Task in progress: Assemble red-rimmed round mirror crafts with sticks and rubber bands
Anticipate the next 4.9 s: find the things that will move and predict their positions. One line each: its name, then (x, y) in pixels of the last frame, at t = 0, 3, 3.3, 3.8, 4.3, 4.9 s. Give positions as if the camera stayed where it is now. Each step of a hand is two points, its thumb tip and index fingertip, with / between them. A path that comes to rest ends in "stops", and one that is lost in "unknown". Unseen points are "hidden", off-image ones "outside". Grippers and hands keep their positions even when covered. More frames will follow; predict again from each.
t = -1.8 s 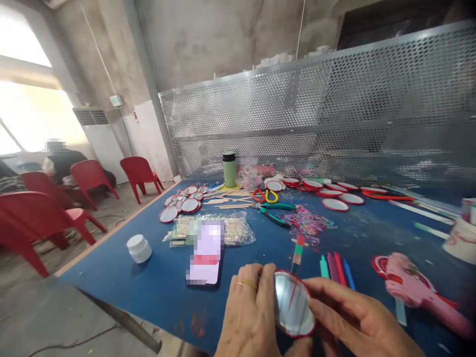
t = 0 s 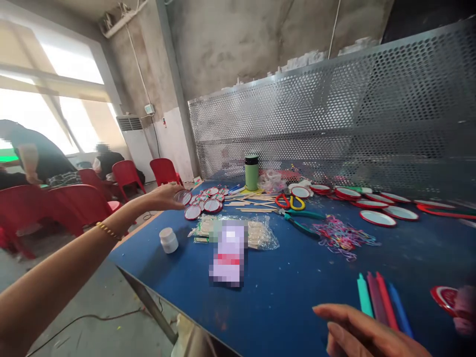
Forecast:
red-rimmed round mirror: (377, 218) (427, 242) (388, 318) (319, 236) (303, 249) (304, 251)
left hand: (186, 207)/(187, 192) (386, 238)/(396, 238) (365, 333)/(360, 335) (320, 240)/(317, 246) (295, 248)/(295, 251) (298, 250)/(296, 254)

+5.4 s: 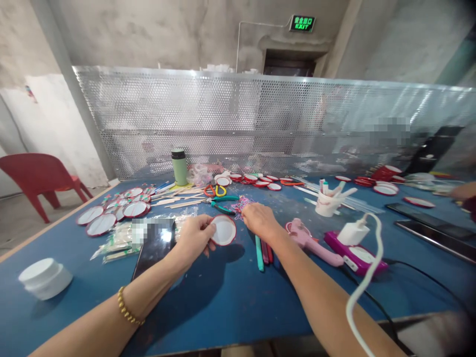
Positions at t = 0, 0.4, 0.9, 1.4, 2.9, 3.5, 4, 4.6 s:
red-rimmed round mirror: (222, 230) (229, 238) (230, 240) (233, 234) (232, 248) (228, 245) (231, 248) (228, 249)
thin pale rubber band: hidden hidden hidden hidden (229, 214) (223, 220) (229, 220) (225, 225)
left hand: (219, 226)/(217, 230) (220, 235)/(225, 236) (221, 234)/(227, 237) (131, 249)/(155, 243) (230, 229)/(228, 213) (231, 226)/(228, 225) (233, 227)/(230, 218) (234, 229)/(230, 230)
right hand: (247, 216)/(243, 219) (240, 217)/(238, 219) (236, 210)/(236, 213) (232, 209)/(231, 210) (228, 214)/(236, 225) (220, 216)/(225, 225) (226, 215)/(232, 226) (220, 218)/(228, 228)

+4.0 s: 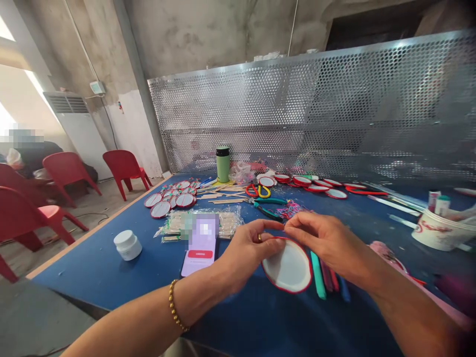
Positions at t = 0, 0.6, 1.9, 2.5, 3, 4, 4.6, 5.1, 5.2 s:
red-rimmed round mirror: (287, 265) (285, 267) (269, 273) (270, 279) (262, 262) (261, 234) (268, 227) stops
thin pale rubber band: (284, 231) (281, 236) (277, 231) (280, 235) (272, 232) hidden hidden hidden hidden
left hand: (293, 241)/(285, 229) (296, 245)/(286, 244) (282, 231)/(277, 240) (290, 237)/(276, 246) (265, 223)/(257, 235) (259, 206)/(258, 213) (257, 212)/(253, 222) (254, 216)/(252, 224) (255, 218)/(252, 223)
right hand: (281, 225)/(287, 238) (276, 228)/(282, 240) (277, 223)/(280, 234) (276, 225)/(281, 238) (281, 230)/(291, 245) (259, 231)/(261, 242) (269, 224)/(271, 236) stops

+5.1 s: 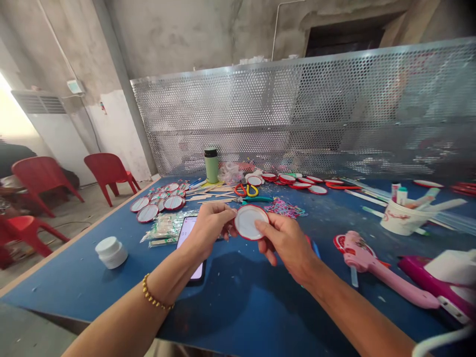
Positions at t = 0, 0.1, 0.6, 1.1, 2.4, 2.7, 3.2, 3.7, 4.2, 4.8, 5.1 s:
red-rimmed round mirror: (251, 222) (251, 222) (255, 215) (235, 208) (239, 219) (255, 219) (266, 210) (262, 215) stops
left hand: (239, 214)/(237, 222) (240, 215)/(237, 221) (251, 216)/(249, 227) (236, 204)/(231, 211) (233, 216)/(248, 208) (250, 217)/(250, 208) (248, 220)/(247, 215) (249, 224)/(250, 229) (248, 224)/(249, 231) (249, 224)/(248, 231) (242, 214)/(245, 218)
right hand: (253, 221)/(255, 234) (252, 220)/(254, 233) (256, 215)/(256, 226) (241, 224)/(239, 222) (257, 213)/(254, 214) (252, 217)/(251, 223) (264, 208)/(262, 213) (260, 213)/(260, 221) (262, 211)/(260, 214) stops

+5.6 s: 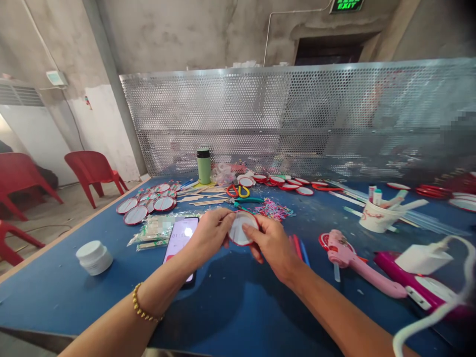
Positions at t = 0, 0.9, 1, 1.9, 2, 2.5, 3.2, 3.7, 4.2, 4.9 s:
red-rimmed round mirror: (242, 228) (239, 228) (239, 229) (242, 237) (242, 237) (243, 239) (245, 242) (247, 242) (241, 243) (237, 246)
thin red rubber band: hidden hidden hidden hidden hidden hidden hidden (250, 214) (245, 219) (239, 223)
left hand: (237, 214)/(237, 230) (234, 222)/(234, 228) (233, 224)/(234, 228) (232, 233)/(238, 233) (233, 233)/(239, 232) (234, 235)/(240, 233) (235, 236)/(242, 237) (241, 231)/(243, 237) (235, 234)/(243, 222) (242, 223)/(244, 230)
right hand: (240, 223)/(241, 231) (261, 201)/(259, 213) (277, 198)/(275, 202) (275, 210)/(271, 213) (269, 211)/(266, 215) (260, 214)/(263, 206) (277, 208)/(278, 208) (251, 210)/(250, 212) (248, 218)/(248, 223) (242, 222)/(240, 223)

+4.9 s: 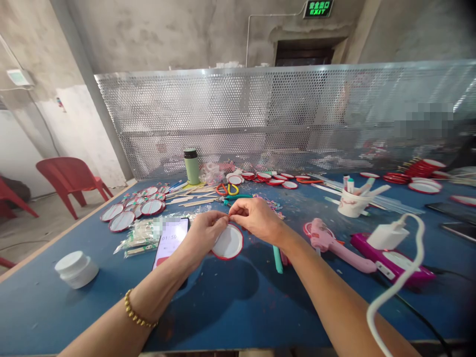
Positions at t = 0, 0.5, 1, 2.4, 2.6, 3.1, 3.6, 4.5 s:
red-rimmed round mirror: (227, 241) (222, 238) (223, 237) (225, 228) (223, 226) (214, 215) (207, 206) (210, 211)
thin red rubber band: (228, 219) (225, 217) (228, 215) (225, 226) (223, 225) (212, 215) (206, 207) (208, 211)
left hand: (231, 219)/(233, 225) (225, 218)/(226, 224) (225, 216)/(228, 221) (219, 221)/(221, 222) (216, 219)/(219, 213) (209, 210)/(216, 203) (205, 203)/(210, 194) (207, 207)/(213, 201)
right hand: (231, 218)/(229, 220) (227, 218)/(225, 220) (239, 212)/(236, 215) (223, 236)/(216, 212) (220, 233)/(216, 220) (211, 216)/(216, 228) (206, 227)/(209, 220) (210, 225)/(209, 216)

